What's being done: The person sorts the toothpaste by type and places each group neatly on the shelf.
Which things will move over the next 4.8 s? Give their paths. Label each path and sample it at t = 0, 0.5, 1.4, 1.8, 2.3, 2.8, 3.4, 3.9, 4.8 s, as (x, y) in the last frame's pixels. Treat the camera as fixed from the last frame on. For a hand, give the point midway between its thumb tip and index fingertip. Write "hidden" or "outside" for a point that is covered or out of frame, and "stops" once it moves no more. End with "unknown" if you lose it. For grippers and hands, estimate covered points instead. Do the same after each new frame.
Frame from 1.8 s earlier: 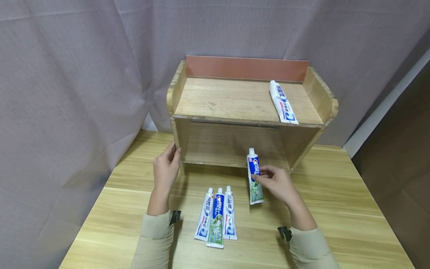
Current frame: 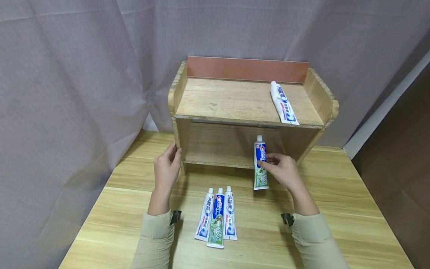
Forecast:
blue and green toothpaste tube: (261, 164) (263, 160) (266, 154) (266, 153) (265, 151) stops
right hand: (268, 160) (270, 156) (274, 150) (275, 149) (274, 146) stops

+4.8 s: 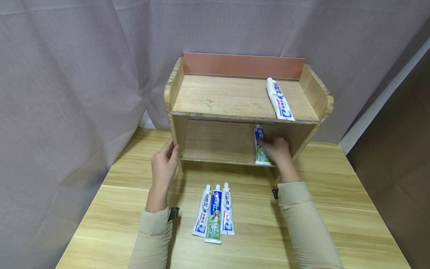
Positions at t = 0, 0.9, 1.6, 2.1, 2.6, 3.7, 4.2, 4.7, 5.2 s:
right hand: (270, 141) (269, 146) (270, 145) (270, 149) (272, 153) (273, 165) (269, 171) (263, 175) (260, 177)

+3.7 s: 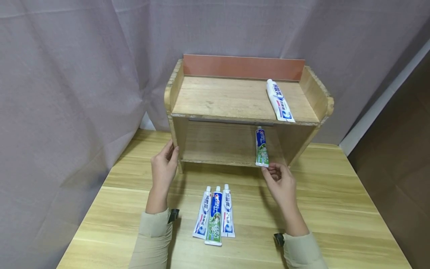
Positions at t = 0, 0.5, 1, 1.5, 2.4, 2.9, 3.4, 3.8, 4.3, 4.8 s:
right hand: (273, 166) (269, 172) (263, 177) (260, 178) (251, 184) (247, 187) (238, 194) (235, 199) (235, 204) (234, 207)

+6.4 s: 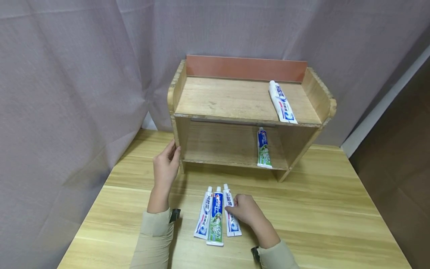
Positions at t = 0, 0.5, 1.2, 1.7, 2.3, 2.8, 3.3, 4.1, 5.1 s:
white toothpaste tube: (230, 211) (231, 211) (233, 211) (233, 211) (235, 207) (233, 205) stops
right hand: (237, 208) (237, 208) (237, 208) (238, 207) (239, 204) stops

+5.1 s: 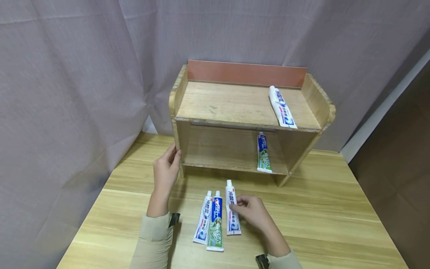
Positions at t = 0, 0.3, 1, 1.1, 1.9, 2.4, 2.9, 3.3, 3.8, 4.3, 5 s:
white toothpaste tube: (232, 208) (232, 208) (234, 205) (234, 204) (237, 200) (237, 197) (238, 194) (238, 193) (239, 190) stops
right hand: (238, 205) (238, 205) (241, 202) (241, 201) (244, 197) (244, 195) (244, 192) (245, 191) (245, 189) (245, 187) (246, 186)

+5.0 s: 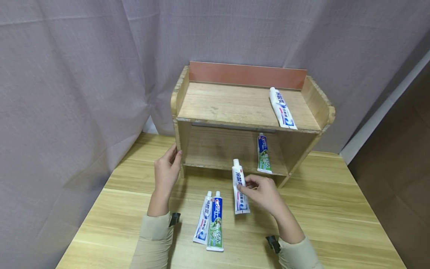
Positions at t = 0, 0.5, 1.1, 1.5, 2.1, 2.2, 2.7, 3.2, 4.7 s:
white toothpaste tube: (240, 188) (241, 186) (241, 183) (242, 182) (243, 177) (244, 176) (244, 173) (245, 170) (247, 159)
right hand: (246, 186) (247, 185) (248, 182) (248, 180) (250, 177) (250, 176) (251, 173) (251, 170) (254, 160)

